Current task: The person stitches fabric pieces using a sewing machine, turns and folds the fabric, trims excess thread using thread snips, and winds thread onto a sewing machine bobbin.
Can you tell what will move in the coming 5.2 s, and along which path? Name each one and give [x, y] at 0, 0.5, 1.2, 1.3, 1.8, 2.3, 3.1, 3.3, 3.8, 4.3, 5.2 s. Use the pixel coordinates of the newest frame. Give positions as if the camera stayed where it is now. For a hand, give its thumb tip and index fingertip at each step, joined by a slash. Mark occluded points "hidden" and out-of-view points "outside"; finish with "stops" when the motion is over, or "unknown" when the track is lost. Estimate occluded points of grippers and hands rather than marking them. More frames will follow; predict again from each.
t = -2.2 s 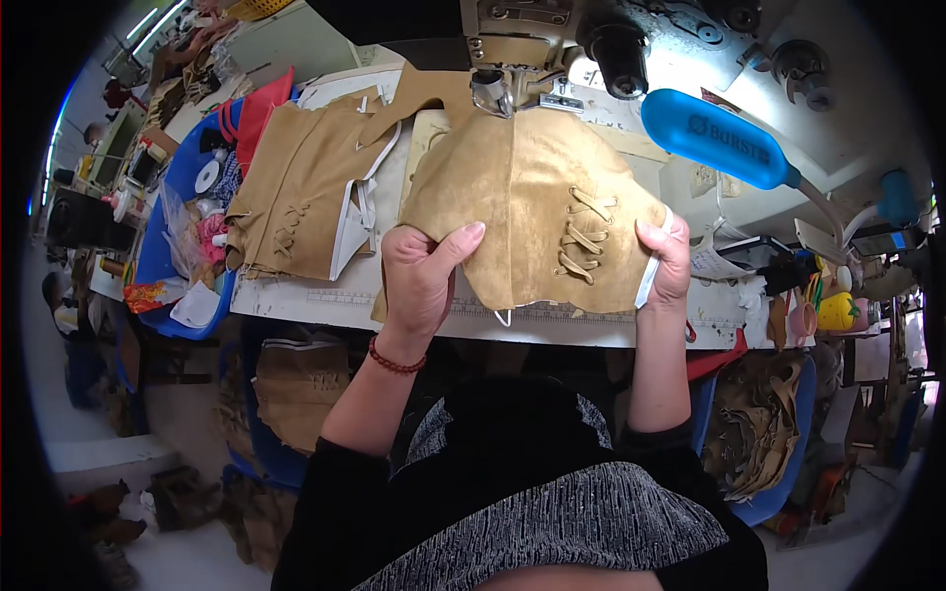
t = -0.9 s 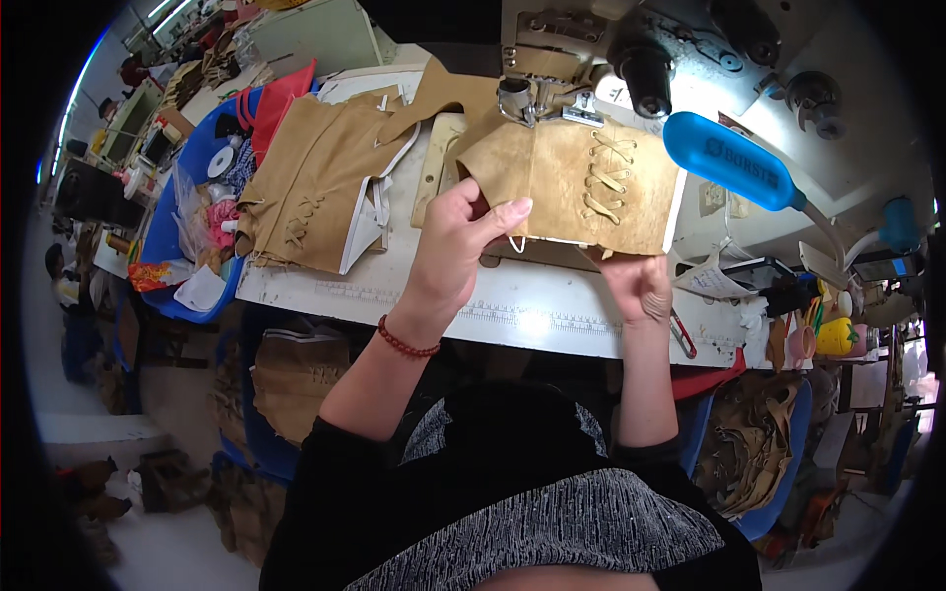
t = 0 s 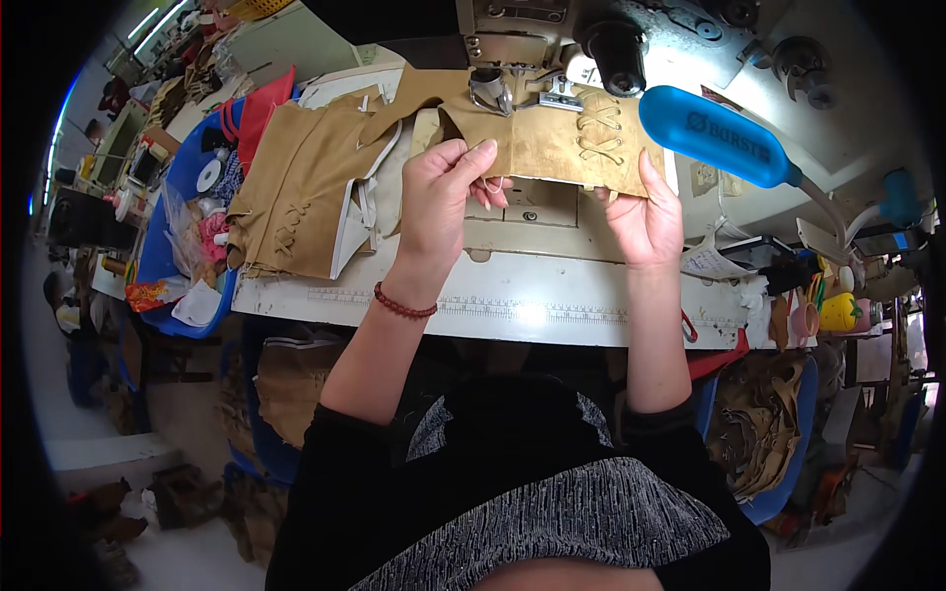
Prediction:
tan suede piece with laces: [562, 140] [570, 123] [545, 102] [543, 101] [547, 113] [503, 271] [512, 322] [514, 315] [516, 310] [513, 313] [542, 243]
left hand: [489, 141]/[490, 173] [492, 117]/[487, 148] [483, 104]/[491, 119] [487, 102]/[492, 119] [496, 123]/[482, 153] [480, 383]/[470, 384] [514, 214]/[529, 188] [524, 244]/[518, 231] [512, 247]/[502, 244] [519, 246]/[524, 239] [495, 145]/[496, 143]
right hand: [654, 158]/[627, 129] [650, 131]/[630, 106] [669, 115]/[617, 102] [688, 124]/[640, 100] [619, 158]/[603, 131] [599, 210]/[615, 153] [533, 260]/[538, 242] [544, 262]/[550, 241] [541, 266]/[540, 231] [550, 242]/[534, 186] [621, 129]/[640, 112]

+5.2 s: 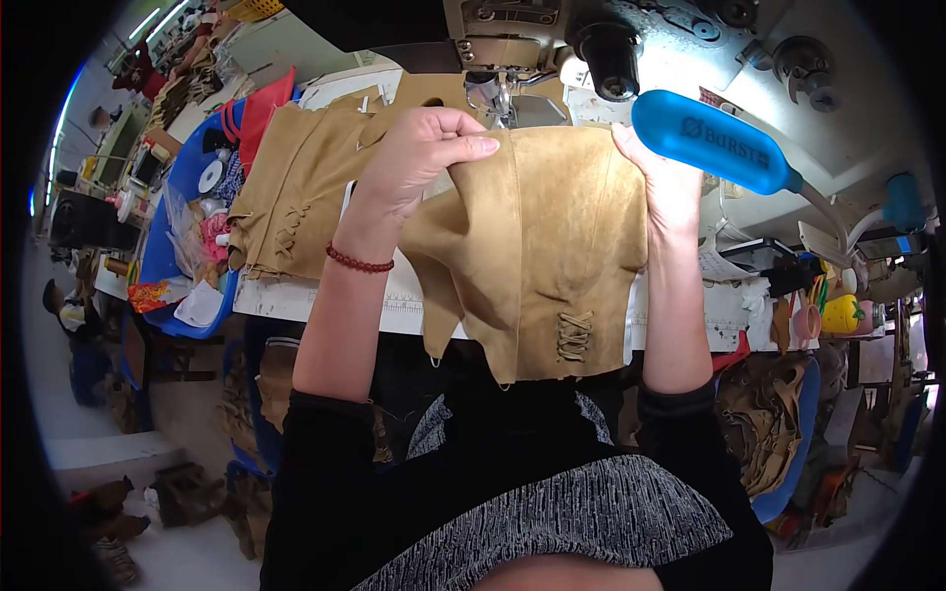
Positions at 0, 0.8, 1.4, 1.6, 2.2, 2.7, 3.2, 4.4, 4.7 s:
tan suede piece with laces: [540, 248] [531, 233] [523, 228] [523, 228] [515, 257] [525, 241] [528, 210] [426, 302] [433, 316]
left hand: [492, 148]/[493, 145] [488, 122]/[488, 118] [413, 183]/[402, 167] [429, 286]/[428, 276] [455, 353]/[453, 306] [447, 303]/[449, 278] [448, 227]/[450, 203] [364, 330]/[349, 325] [412, 288]/[405, 284]
right hand: [620, 131]/[640, 114] [615, 137]/[643, 116] [646, 142]/[678, 113] [627, 169]/[643, 146] [625, 288]/[614, 240] [630, 244]/[619, 201] [632, 183]/[619, 155] [522, 251]/[540, 229] [518, 285]/[529, 273]

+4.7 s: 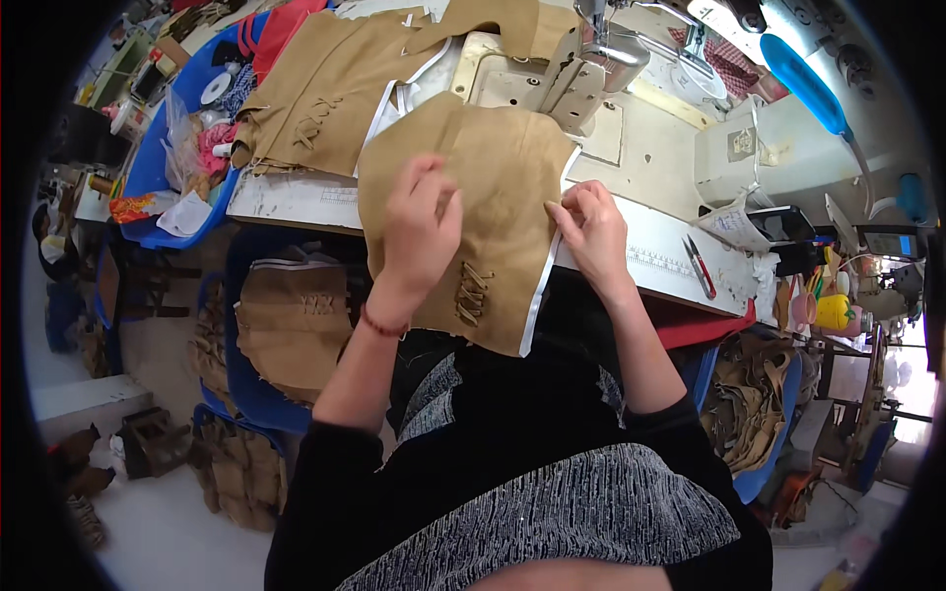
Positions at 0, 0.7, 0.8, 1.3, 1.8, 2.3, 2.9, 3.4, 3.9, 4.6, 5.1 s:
tan suede piece with laces: [476, 222] [509, 235] [508, 235] [511, 234] [505, 239] [508, 229] [523, 216] [513, 216] [510, 222] stops
red-handled thread snips: [699, 266] [694, 259] [697, 256] [707, 214] [529, 156] [516, 149] [708, 104] [696, 92] [702, 146] hidden hidden
shiny metal bobbin cover: [621, 52] [621, 52] [621, 52] [621, 52] [621, 52] [621, 52] [621, 52] [622, 53] [656, 91] [646, 87] hidden
left hand: [453, 191]/[448, 185] [521, 165]/[502, 153] [518, 172]/[503, 156] [509, 168]/[499, 159] [484, 158]/[477, 155] [493, 154]/[490, 147] [484, 156]/[478, 156] [496, 157]/[492, 157] [506, 162]/[501, 164] stops
right hand: [555, 212]/[569, 202] [703, 245]/[714, 246] [695, 243]/[709, 244] [690, 214]/[698, 223] [516, 167]/[533, 162] [521, 168]/[527, 158] [666, 84]/[672, 73] [632, 77]/[666, 56] [662, 134]/[665, 126] [667, 73]/[644, 64] [639, 69]/[667, 79]

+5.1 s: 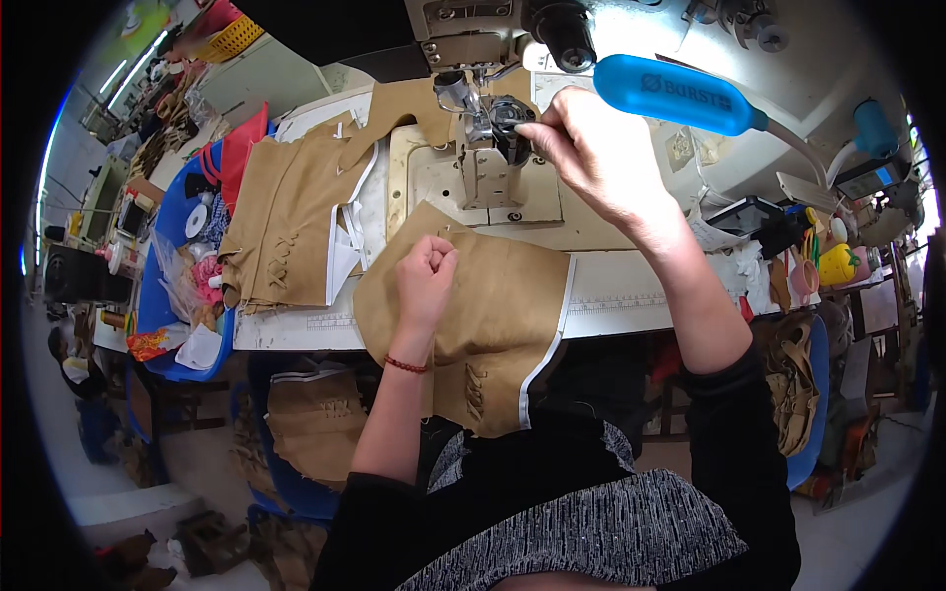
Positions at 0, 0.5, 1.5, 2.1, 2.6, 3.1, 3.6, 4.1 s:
tan suede piece with laces: [467, 313] [469, 312] [490, 331] stops
round metal bobbin case: [507, 114] [504, 115] [508, 117] [510, 117] [523, 177] [534, 230] [545, 255] [536, 263]
empty metal bobbin: hidden hidden hidden hidden hidden [532, 230] [544, 255] [531, 263]
left hand: [452, 253]/[448, 256] [453, 255]/[449, 258] [490, 137]/[497, 122] [491, 129]/[496, 114] [476, 134]/[492, 109] [518, 239]/[525, 224] [536, 259]/[540, 252] [537, 264]/[533, 251]
right hand: [530, 131]/[560, 129] [527, 119]/[551, 112] [511, 139]/[541, 137] [521, 140]/[552, 142] [499, 140]/[523, 133] [535, 247]/[554, 238] [546, 270]/[559, 263] [542, 282]/[553, 263]

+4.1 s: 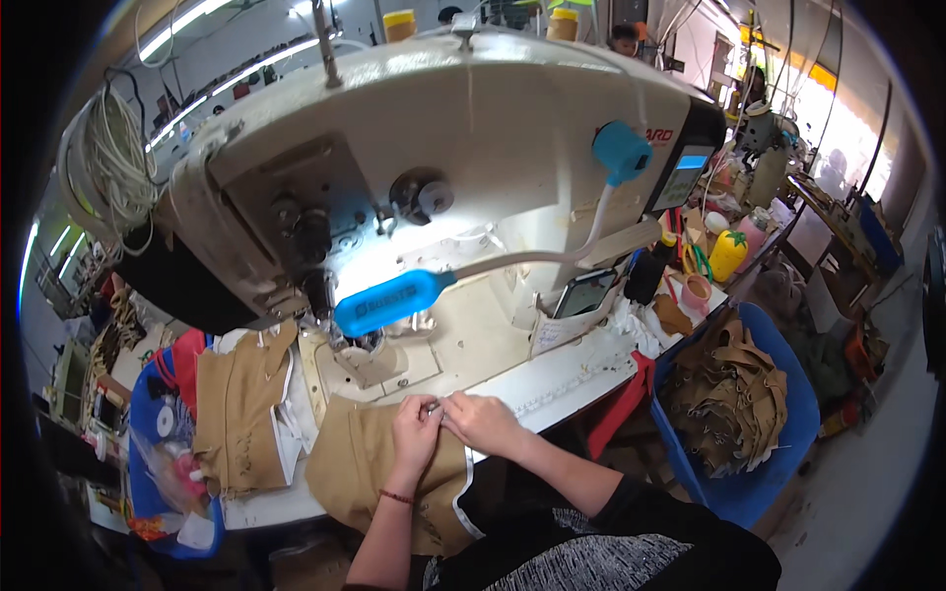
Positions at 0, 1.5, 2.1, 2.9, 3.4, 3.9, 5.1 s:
red-handled thread snips: hidden [594, 139] hidden hidden hidden [462, 226] [509, 185]
empty metal bobbin: [433, 409] [441, 189] stops
metal bobbin full of thread: [433, 198] [337, 379] hidden hidden hidden [410, 452] [410, 452]
left hand: [440, 408]/[433, 399] [349, 388]/[335, 376] [408, 432]/[404, 427] [466, 413]/[480, 405] [487, 453]/[492, 446] [488, 453]/[499, 447] [319, 481]/[337, 479]
right hand: [447, 421]/[450, 403] [521, 132]/[545, 137] [493, 178]/[483, 160] [518, 81]/[493, 117] [495, 175]/[500, 179] [481, 232]/[478, 227] [467, 221]/[471, 223]

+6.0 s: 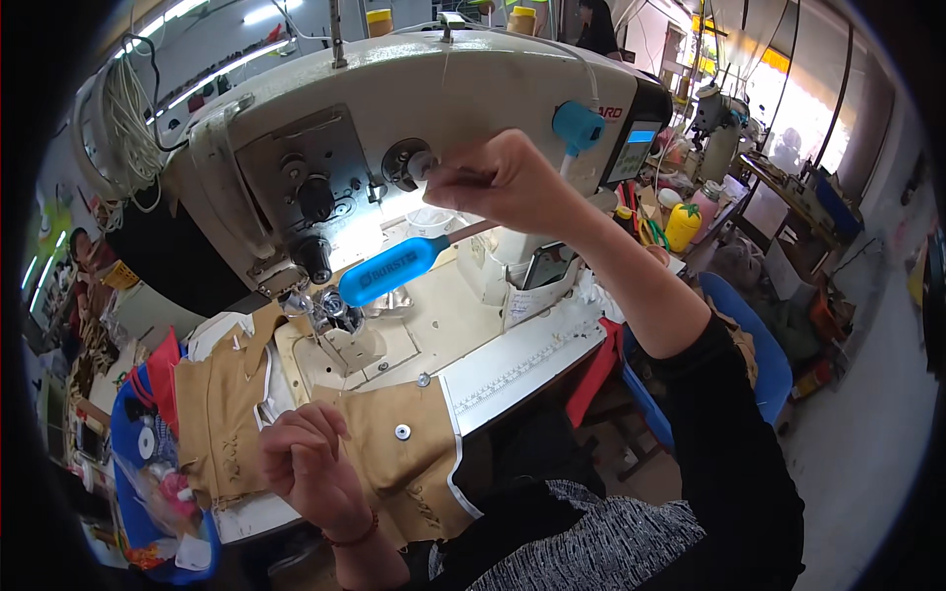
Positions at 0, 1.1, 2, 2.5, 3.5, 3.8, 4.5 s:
red-handled thread snips: [464, 176] [480, 171] [488, 140] [475, 176] [461, 174] [472, 139] [468, 186]
left hand: [299, 438]/[316, 451] [293, 440]/[310, 444] [291, 446]/[314, 451] [304, 441]/[319, 438] [324, 421]/[330, 427] [327, 423]/[331, 431] [367, 417]/[367, 424]
right hand: [437, 201]/[432, 194] [442, 183]/[437, 179] [461, 155]/[459, 141] [441, 173]/[421, 171] [425, 201]/[427, 192] [446, 149]/[459, 145] [443, 215]/[453, 224]

